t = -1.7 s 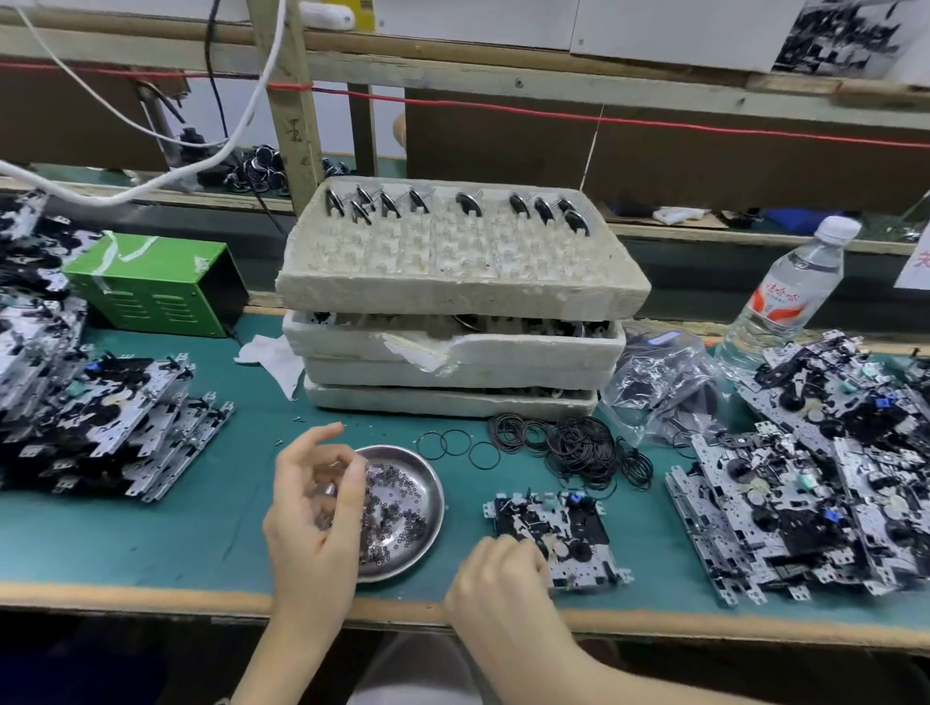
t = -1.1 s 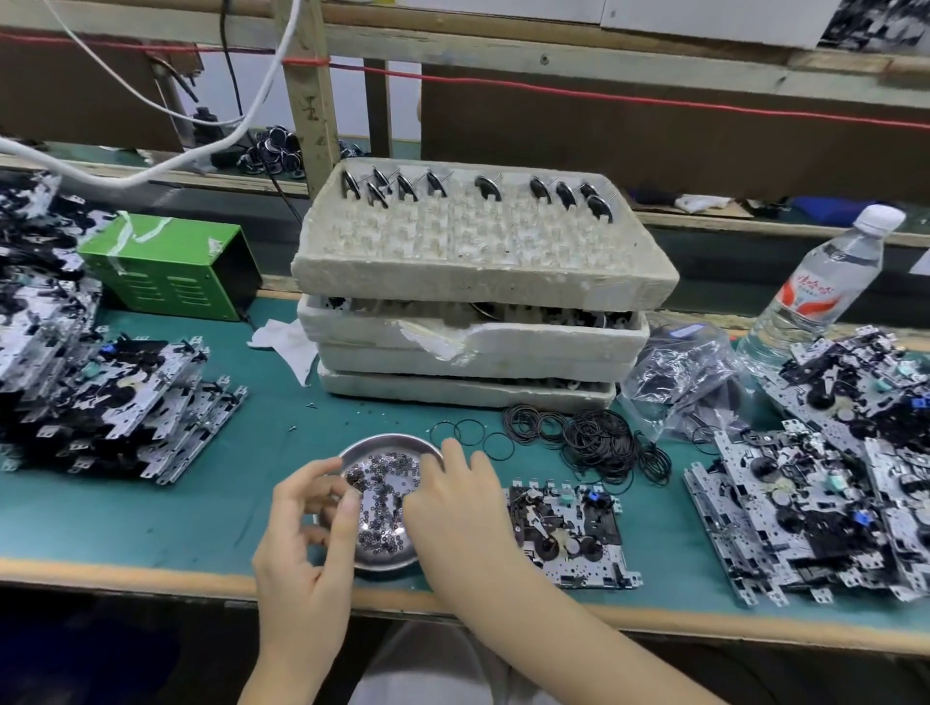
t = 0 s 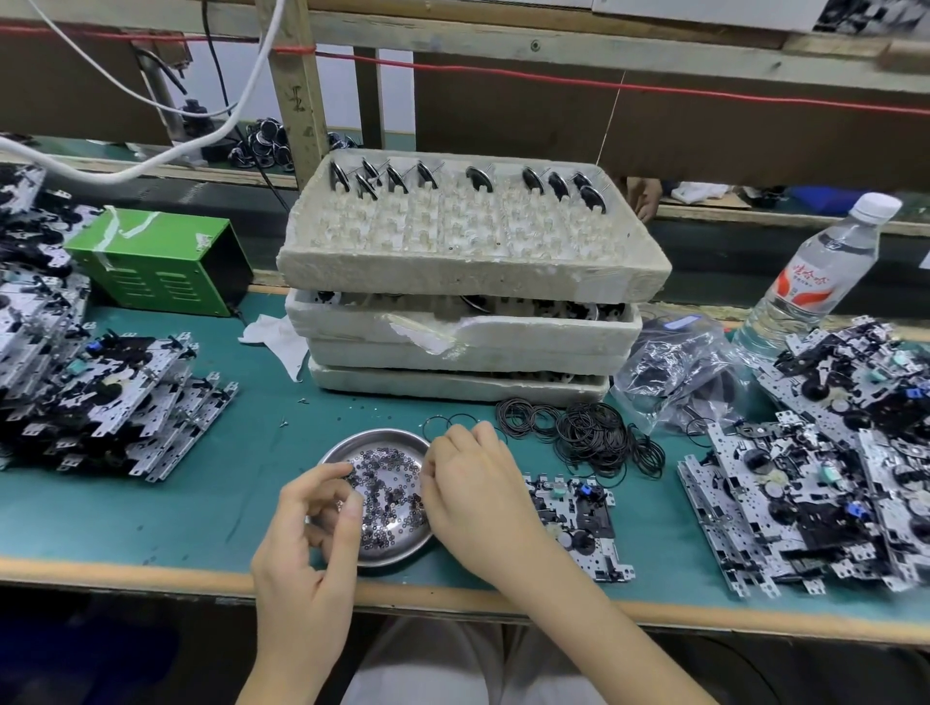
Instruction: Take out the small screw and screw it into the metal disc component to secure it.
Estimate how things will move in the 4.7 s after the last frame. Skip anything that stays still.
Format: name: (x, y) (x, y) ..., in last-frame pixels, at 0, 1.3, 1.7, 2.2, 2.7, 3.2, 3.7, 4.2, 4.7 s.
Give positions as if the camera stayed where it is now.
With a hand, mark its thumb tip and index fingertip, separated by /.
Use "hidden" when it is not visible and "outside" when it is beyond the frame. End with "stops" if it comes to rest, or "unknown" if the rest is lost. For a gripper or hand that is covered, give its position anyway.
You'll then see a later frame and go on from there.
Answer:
metal cassette mechanism board: (570, 529) (545, 529) (548, 530) (549, 530) (559, 531) (528, 527) (545, 531) (555, 523) (544, 520)
left hand: (354, 504)/(355, 472) (558, 559)/(532, 451) (556, 559)/(534, 452) (559, 559)/(536, 455) (562, 562)/(539, 456) (561, 555)/(534, 457) (569, 581)/(546, 459) (544, 564)/(537, 447) (517, 562)/(538, 454)
right hand: (426, 462)/(429, 457) (529, 485)/(533, 494) (529, 488)/(532, 500) (531, 485)/(538, 502) (529, 490)/(538, 498) (546, 510)/(548, 510) (542, 496)/(548, 501) (537, 563)/(544, 451) (539, 566)/(531, 448)

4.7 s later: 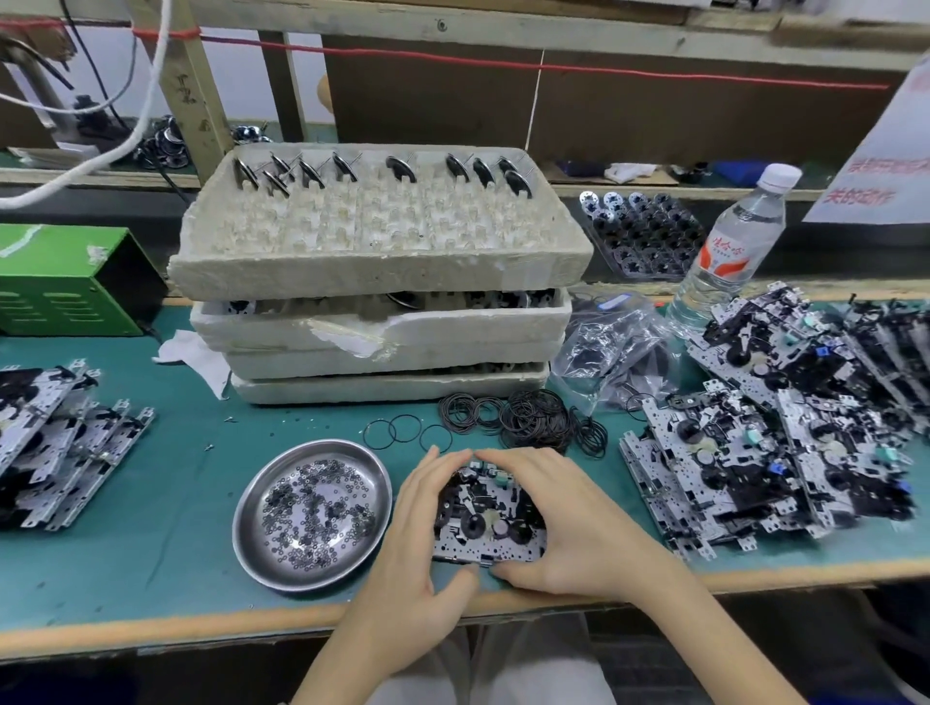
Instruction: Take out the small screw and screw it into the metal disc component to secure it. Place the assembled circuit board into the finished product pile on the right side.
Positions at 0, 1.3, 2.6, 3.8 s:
metal cassette mechanism board: (488, 516) (837, 439) outside hidden
clear plastic tray of metal discs: (644, 235) (644, 235) (644, 235) (802, 186)
left hand: (465, 562)/(475, 451) (530, 520)/(535, 462) (793, 555)/(713, 428) (722, 219)/(704, 199)
right hand: (488, 564)/(471, 444) (782, 460)/(869, 413) outside (767, 286)/(775, 279)

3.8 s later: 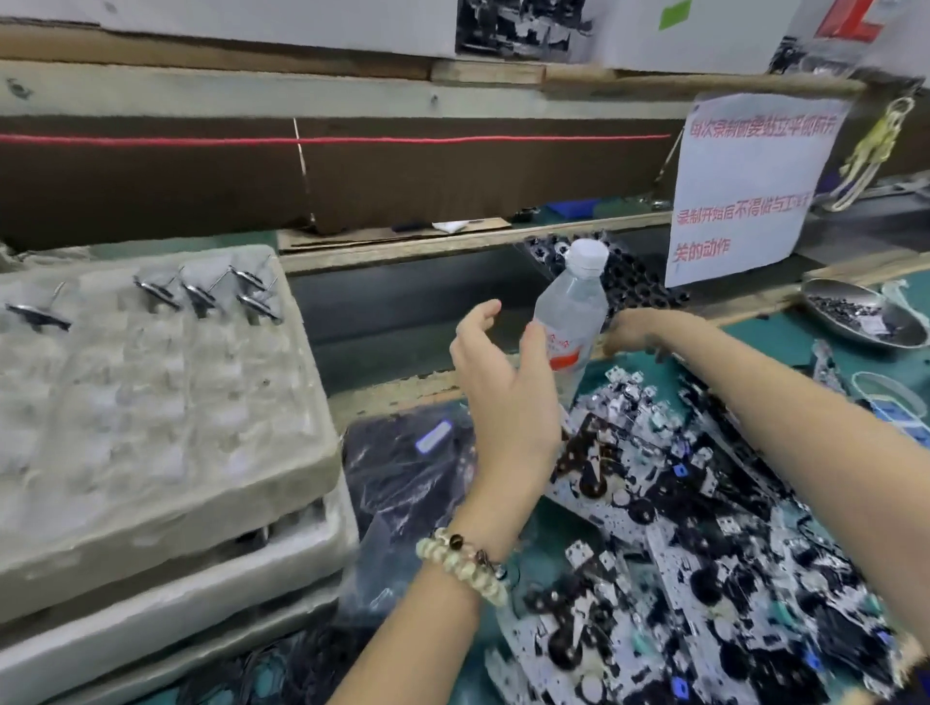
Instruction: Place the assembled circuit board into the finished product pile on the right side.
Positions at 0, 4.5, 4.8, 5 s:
clear plastic tray of metal discs: (610, 276) (471, 318) (475, 314) (480, 312)
left hand: (532, 323)/(507, 296) (358, 331)/(331, 343) (352, 324)/(358, 335) (370, 332)/(377, 335)

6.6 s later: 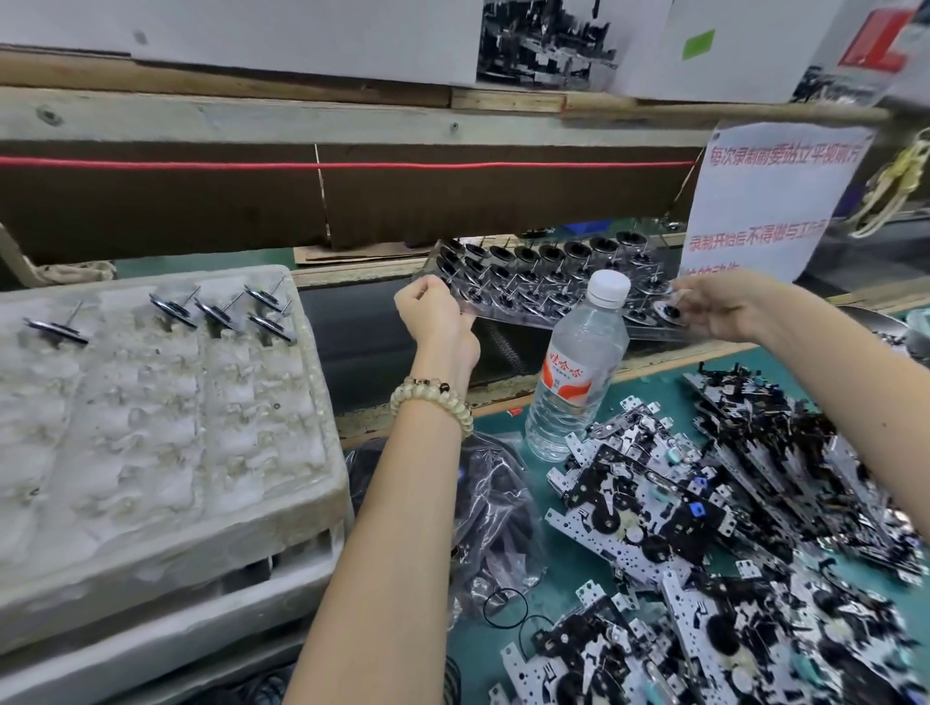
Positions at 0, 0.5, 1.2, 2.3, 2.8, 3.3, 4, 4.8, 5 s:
clear plastic tray of metal discs: (552, 281) (554, 258) (543, 231) hidden hidden hidden outside outside outside
left hand: (444, 308)/(437, 298) (443, 278)/(439, 274) (409, 247)/(410, 234) unknown
right hand: (678, 309)/(660, 294) (685, 278)/(673, 266) (698, 237)/(679, 226) unknown

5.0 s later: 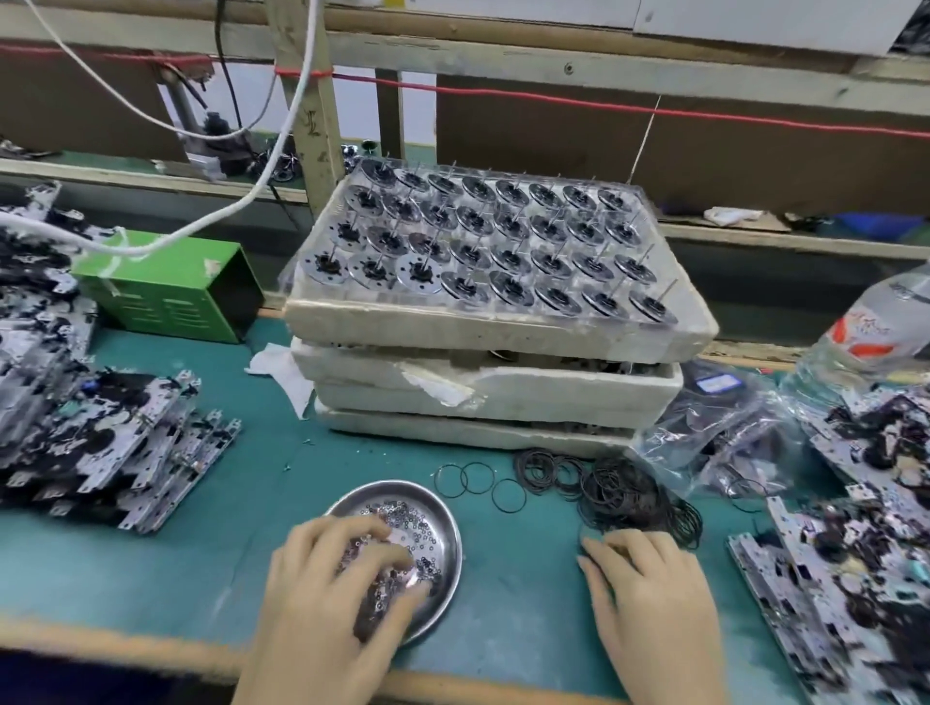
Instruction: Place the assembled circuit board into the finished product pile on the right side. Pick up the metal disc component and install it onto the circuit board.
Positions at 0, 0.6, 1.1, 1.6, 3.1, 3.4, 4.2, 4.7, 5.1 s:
stack of cassette mechanism boards: (87, 424) (87, 424) (87, 424) (87, 424) (87, 424) outside (119, 455) (168, 453) (157, 438)
metal cassette mechanism board: (29, 349) (29, 349) (29, 349) (29, 349) (29, 349) outside outside (34, 413) (115, 397)
left hand: (426, 583)/(409, 566) (363, 589)/(363, 591) (168, 491)/(189, 487) (138, 476)/(161, 476) outside outside (28, 383)/(73, 377) (32, 360)/(93, 367) (190, 363)/(125, 386)
right hand: (594, 546)/(594, 547) (612, 542)/(615, 538) (591, 549)/(587, 545) (588, 552)/(582, 547) (200, 484)/(220, 424) (126, 430)/(222, 391) (156, 425)/(284, 391) (236, 434)/(308, 388) (518, 523)/(505, 513)

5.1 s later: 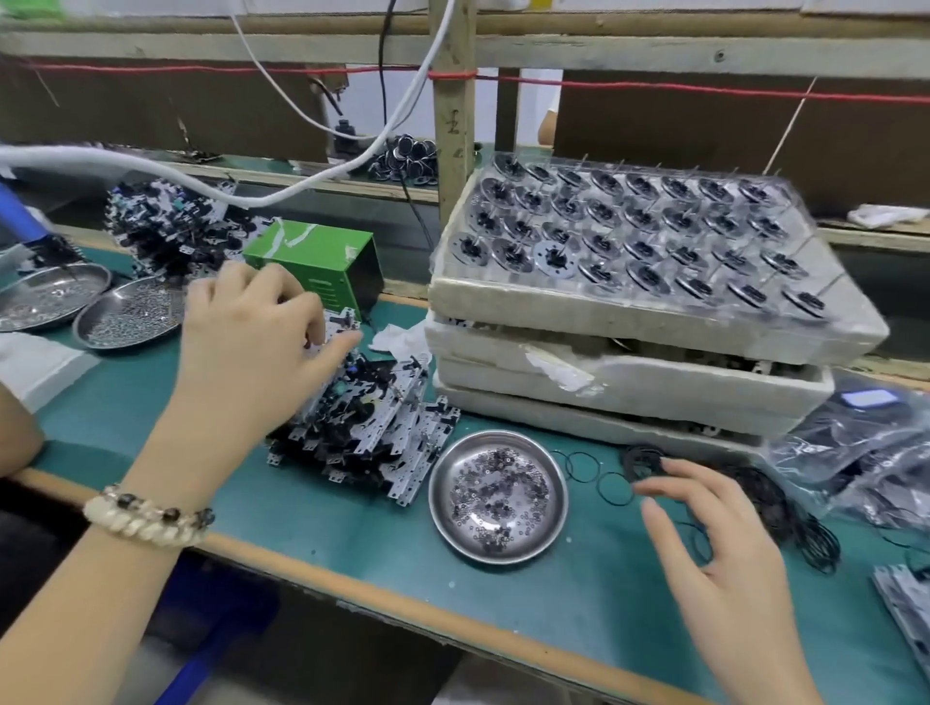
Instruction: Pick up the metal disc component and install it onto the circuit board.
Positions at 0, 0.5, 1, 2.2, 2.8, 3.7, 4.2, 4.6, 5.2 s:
metal cassette mechanism board: (327, 342) (266, 288) (498, 447) (653, 559) stops
metal flywheel disc with shaft: (600, 275) (600, 275) (600, 275) (600, 275) (601, 273) (647, 513) (656, 537) (674, 538) (670, 539)
thin black rubber belt ring: hidden hidden hidden hidden (746, 584) (770, 559) (688, 547) (719, 551) (697, 544)
left hand: (352, 328)/(302, 343) (248, 241)/(223, 265) (525, 361)/(485, 423) (641, 335)/(633, 337) (582, 237)/(555, 260) (646, 489)/(640, 497) (652, 521)/(638, 538) (652, 511)/(655, 525) (648, 518)/(637, 521)
right hand: (639, 510)/(630, 498) (671, 552)/(655, 539) (719, 551)/(713, 556) (814, 581)/(803, 586) (753, 575)/(743, 584) (802, 569)/(784, 571) (679, 536)/(701, 553) (746, 562)/(707, 547) (690, 550)/(747, 561)

